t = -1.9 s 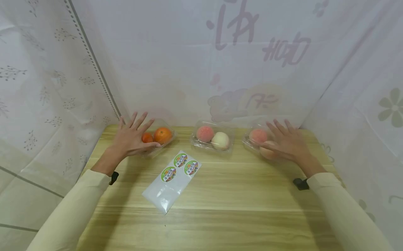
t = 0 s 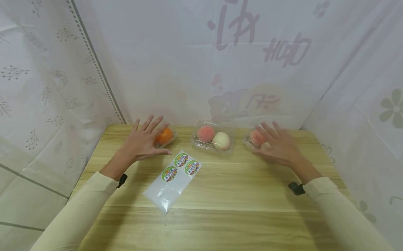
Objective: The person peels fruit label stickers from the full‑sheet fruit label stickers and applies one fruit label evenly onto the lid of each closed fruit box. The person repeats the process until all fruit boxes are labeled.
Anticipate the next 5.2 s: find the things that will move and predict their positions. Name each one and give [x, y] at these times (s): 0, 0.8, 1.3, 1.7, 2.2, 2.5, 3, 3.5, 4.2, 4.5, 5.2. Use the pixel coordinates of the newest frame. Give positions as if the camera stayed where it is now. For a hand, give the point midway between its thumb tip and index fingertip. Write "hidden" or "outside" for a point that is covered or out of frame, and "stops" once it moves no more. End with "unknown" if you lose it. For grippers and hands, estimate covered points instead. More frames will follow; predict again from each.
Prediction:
right hand: [263, 138] [244, 141] [239, 145] [238, 148] [237, 147] [237, 146] [236, 146] [236, 146] [237, 146] [237, 147] [239, 149]

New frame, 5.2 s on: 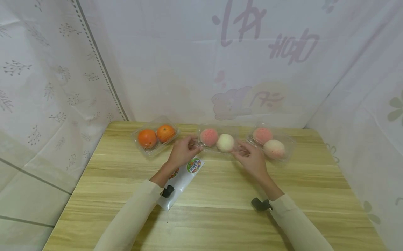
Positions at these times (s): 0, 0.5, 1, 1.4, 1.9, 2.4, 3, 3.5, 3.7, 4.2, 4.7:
clear plastic box of peaches: [218, 139] [218, 142] [220, 145] [222, 146] [223, 148] [225, 151] [226, 156] [226, 160] [225, 162] [225, 166] [225, 168]
left hand: [208, 143] [208, 147] [209, 150] [211, 152] [212, 155] [213, 159] [214, 165] [213, 170] [213, 173] [211, 177] [211, 180]
right hand: [242, 148] [244, 150] [246, 153] [248, 155] [251, 157] [252, 160] [255, 165] [256, 170] [256, 172] [255, 176] [255, 177]

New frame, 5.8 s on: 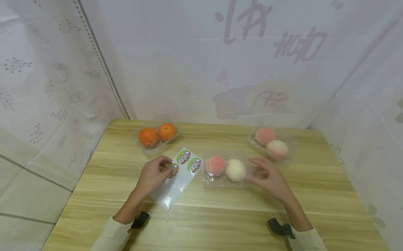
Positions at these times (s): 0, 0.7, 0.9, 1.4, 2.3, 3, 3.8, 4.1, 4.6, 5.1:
left hand: [180, 167] [171, 178] [172, 181] [173, 182] [170, 178] [173, 176] [177, 173] [177, 173] [179, 175] [180, 171]

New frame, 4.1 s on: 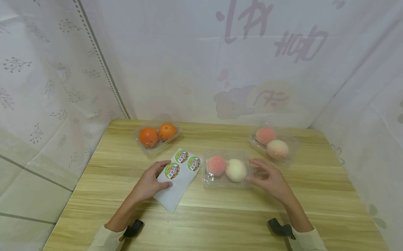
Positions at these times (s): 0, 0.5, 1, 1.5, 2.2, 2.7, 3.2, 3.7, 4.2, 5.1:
white sheet of fruit labels: [176, 179] [176, 180] [176, 178] [180, 172] [198, 160] [207, 166] [214, 167] stops
round green fruit label sticker: [172, 171] [172, 171] [172, 167] [175, 159] [191, 153] [202, 154] [210, 156] stops
left hand: [177, 173] [179, 175] [180, 171] [183, 161] [199, 156] [209, 157] [217, 159] stops
right hand: [256, 170] [256, 170] [256, 170] [256, 170] [258, 164] [246, 154] [229, 151] [224, 150] stops

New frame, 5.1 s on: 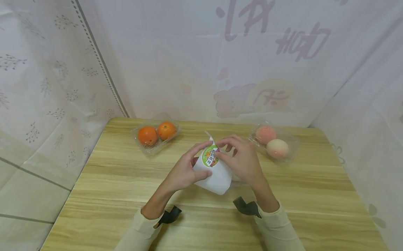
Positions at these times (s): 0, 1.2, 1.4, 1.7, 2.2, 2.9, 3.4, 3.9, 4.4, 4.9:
white sheet of fruit labels: [213, 169] [213, 167] [212, 167] [210, 168] [207, 162] [205, 160] [204, 158] [195, 163] [182, 171] [176, 177]
left hand: [219, 159] [218, 158] [218, 157] [216, 156] [213, 154] [210, 153] [208, 152] [197, 156] [185, 162] [177, 173]
right hand: [224, 150] [226, 149] [226, 149] [226, 149] [228, 151] [230, 151] [232, 151] [234, 152] stops

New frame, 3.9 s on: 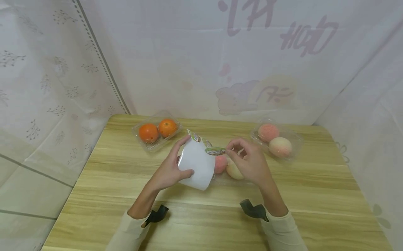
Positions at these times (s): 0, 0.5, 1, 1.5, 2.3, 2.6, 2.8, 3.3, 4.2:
white sheet of fruit labels: [196, 162] [183, 170] [176, 176] [169, 190] [140, 186] [137, 183] stops
left hand: [199, 154] [186, 160] [178, 171] [169, 180] [139, 180] [134, 179] [135, 180] [165, 167] [218, 151]

